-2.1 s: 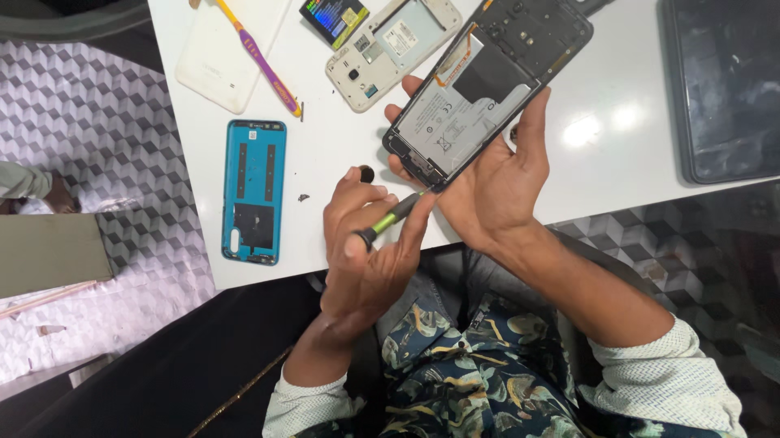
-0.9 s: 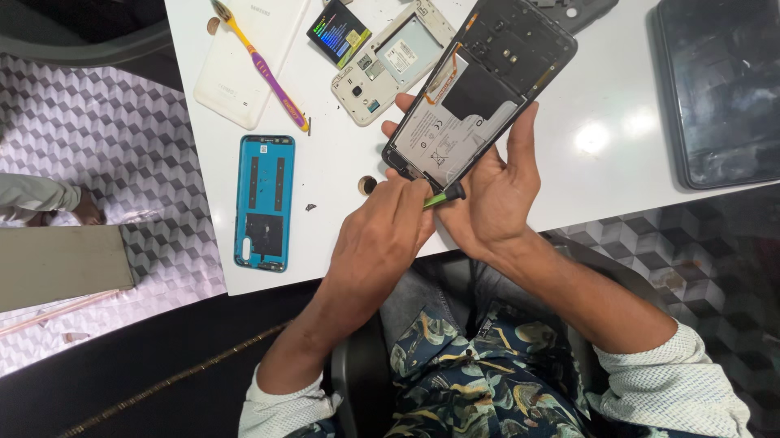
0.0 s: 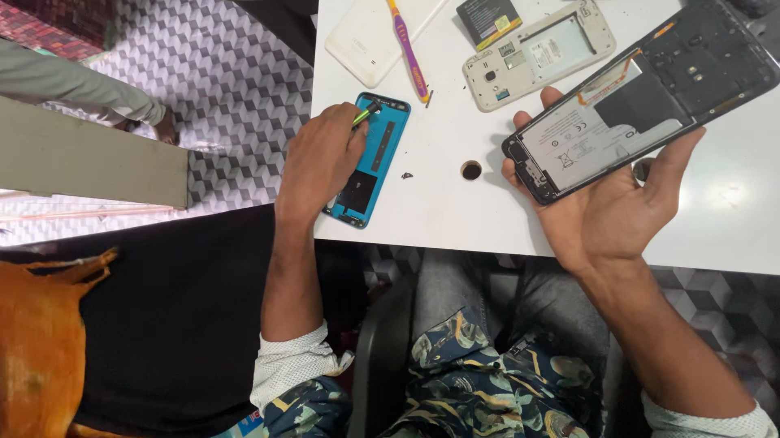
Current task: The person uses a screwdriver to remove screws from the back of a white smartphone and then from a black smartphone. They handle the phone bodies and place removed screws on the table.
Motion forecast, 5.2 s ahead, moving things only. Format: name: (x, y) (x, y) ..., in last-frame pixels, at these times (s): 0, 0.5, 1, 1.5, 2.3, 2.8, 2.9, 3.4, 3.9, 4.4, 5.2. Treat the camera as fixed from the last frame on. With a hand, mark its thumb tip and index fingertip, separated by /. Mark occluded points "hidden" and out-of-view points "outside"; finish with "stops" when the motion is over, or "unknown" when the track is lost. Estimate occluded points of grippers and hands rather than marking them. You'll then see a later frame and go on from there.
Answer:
black smartphone with exposed battery: (640, 105) (637, 103) (640, 108) (623, 124) (611, 136) (607, 128) (608, 129) (608, 128) (612, 125) (610, 131) (608, 135)
green and black screwdriver: (360, 118) (358, 113) (354, 115) (392, 193) (461, 200) (472, 203) (474, 203) (484, 211) (510, 223) (512, 233) (506, 218)
left hand: (364, 127)/(354, 126) (361, 126)/(356, 125) (362, 119)/(353, 125) (410, 197)/(394, 152) (475, 212)/(424, 197) (485, 212)/(438, 198) (487, 213)/(440, 198) (498, 216)/(455, 203) (493, 230)/(501, 222) (529, 232)/(518, 215) (515, 224)/(484, 215)
right hand: (718, 143)/(570, 91) (718, 136)/(566, 88) (717, 141)/(563, 92) (700, 154)/(610, 81) (711, 184)/(626, 84) (704, 160)/(607, 79) (702, 161)/(606, 83) (692, 166)/(604, 85) (710, 160)/(606, 81) (711, 163)/(606, 83) (707, 158)/(602, 84)

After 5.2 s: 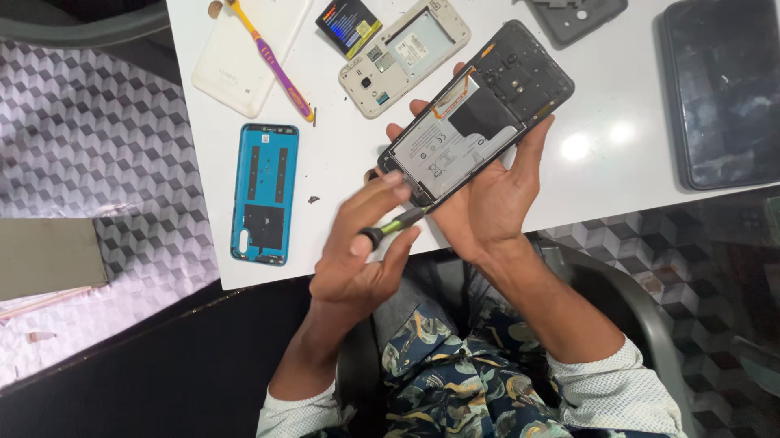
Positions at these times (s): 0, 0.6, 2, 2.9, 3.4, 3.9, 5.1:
green and black screwdriver: (394, 226) (383, 219) (413, 243) (407, 245) (408, 213) (434, 204) (240, 145)
left hand: (412, 225)/(359, 236) (407, 220)/(347, 225) (433, 224)/(395, 246) (437, 217)/(385, 257) (414, 225)/(413, 203) (432, 222)/(430, 198) (249, 147)/(251, 145)
right hand: (560, 119)/(458, 70) (555, 120)/(460, 73) (556, 120)/(461, 73) (553, 119)/(453, 73) (554, 120)/(457, 71) (549, 120)/(445, 79) (561, 105)/(440, 69)

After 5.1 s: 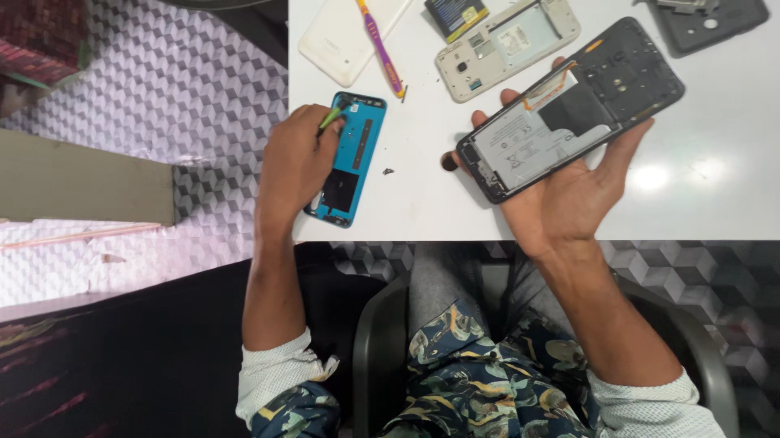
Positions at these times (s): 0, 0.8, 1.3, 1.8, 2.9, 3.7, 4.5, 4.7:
black smartphone with exposed battery: (569, 112) (549, 114) (549, 116) (556, 115) (566, 115) stops
green and black screwdriver: (329, 119) (455, 194) (469, 211) (474, 219) (469, 222) (473, 232) (468, 220) (474, 233)
left hand: (337, 123)/(338, 122) (470, 207)/(421, 189) (483, 215)/(440, 207) (488, 223)/(451, 216) (492, 217)/(435, 229) (483, 224)/(490, 208) (490, 216)/(441, 237) (495, 223)/(461, 228)
right hand: (670, 121)/(541, 72) (634, 92)/(505, 78) (635, 92)/(505, 80) (639, 95)/(508, 80) (658, 88)/(517, 77) stops

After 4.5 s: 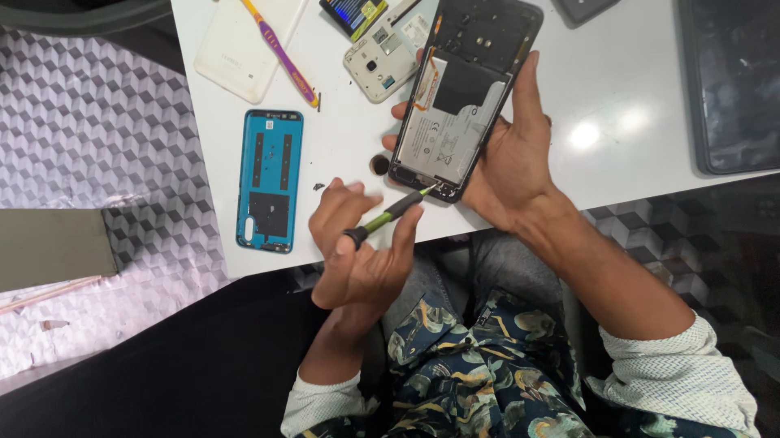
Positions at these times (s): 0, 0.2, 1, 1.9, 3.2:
left hand: (412, 208)/(351, 244) (420, 214)/(370, 231) (421, 219)/(382, 228) (421, 209)/(366, 237) (421, 198)/(360, 236)

